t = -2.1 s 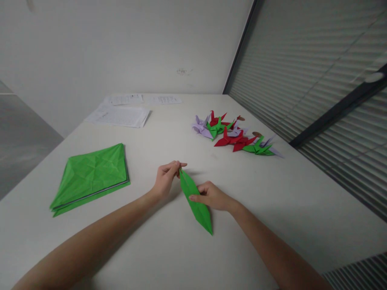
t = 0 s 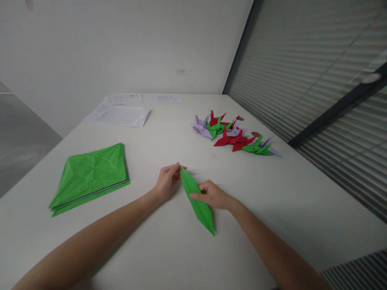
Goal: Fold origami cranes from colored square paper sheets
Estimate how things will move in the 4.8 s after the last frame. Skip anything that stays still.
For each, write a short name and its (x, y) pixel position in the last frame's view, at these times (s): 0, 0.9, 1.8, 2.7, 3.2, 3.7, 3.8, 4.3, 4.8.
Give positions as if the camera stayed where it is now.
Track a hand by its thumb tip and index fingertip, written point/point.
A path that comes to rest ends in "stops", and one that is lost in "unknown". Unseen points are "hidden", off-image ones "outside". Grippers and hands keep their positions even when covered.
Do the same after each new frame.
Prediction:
partly folded green paper crane: (198, 201) (198, 199) (197, 187) (197, 183) (199, 180) (198, 177) (198, 178) (194, 179) (195, 182)
left hand: (181, 163)/(187, 171) (178, 161)/(187, 165) (192, 176)/(193, 175) (194, 178)/(192, 175) (195, 184)/(196, 178) (196, 184)/(197, 174) (196, 185)/(197, 174) (193, 179)/(192, 175) (194, 178)/(191, 180)
right hand: (189, 196)/(197, 202) (190, 196)/(199, 203) (192, 182)/(196, 192) (196, 176)/(200, 189) (198, 171)/(197, 183) (200, 172)/(200, 161) (201, 172)/(198, 168) (199, 175)/(195, 174) (196, 175)/(197, 176)

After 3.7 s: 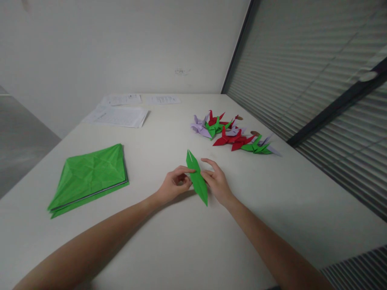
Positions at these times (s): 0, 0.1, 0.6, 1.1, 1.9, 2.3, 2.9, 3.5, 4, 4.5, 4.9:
partly folded green paper crane: (197, 177) (198, 178) (194, 179) (195, 182) (194, 182) (194, 184) (194, 191) (195, 194) (194, 196) (193, 199) (191, 200)
left hand: (195, 184)/(196, 173) (196, 184)/(196, 174) (193, 178)/(191, 175) (194, 178)/(190, 180) (194, 179)/(185, 159) (195, 179)/(189, 182) (197, 186)/(195, 185) (199, 190)/(193, 197) (199, 192)/(197, 203) (200, 193)/(201, 204) (199, 190)/(199, 200)
right hand: (200, 172)/(200, 161) (200, 172)/(198, 168) (198, 175)/(195, 174) (196, 175)/(197, 176) (194, 176)/(198, 170) (194, 176)/(196, 178) (194, 177)/(198, 182) (192, 181)/(194, 183) (190, 182)/(198, 188) (192, 181)/(201, 188) (195, 175)/(197, 185)

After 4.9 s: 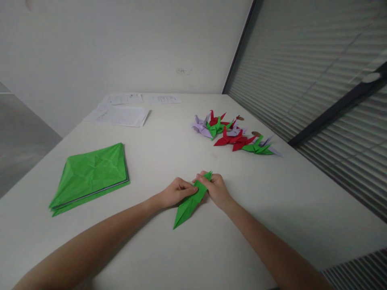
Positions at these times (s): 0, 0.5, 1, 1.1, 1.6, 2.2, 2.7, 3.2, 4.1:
partly folded green paper crane: (192, 200) (191, 199) (191, 190) (189, 186) (189, 190) (192, 191) (191, 192) (195, 186) (189, 176)
left hand: (199, 190)/(200, 200) (199, 187)/(200, 199) (199, 184)/(198, 192) (197, 180)/(197, 188) (199, 186)/(197, 195) (199, 187)/(199, 200) (200, 187)/(198, 201) (199, 184)/(195, 180) (189, 168)/(182, 161)
right hand: (196, 175)/(197, 185) (204, 167)/(194, 180) (204, 169)/(200, 183) (198, 174)/(201, 185) (195, 177)/(198, 187) (197, 175)/(201, 189) (197, 175)/(202, 189) (197, 173)/(199, 181) (200, 176)/(197, 164)

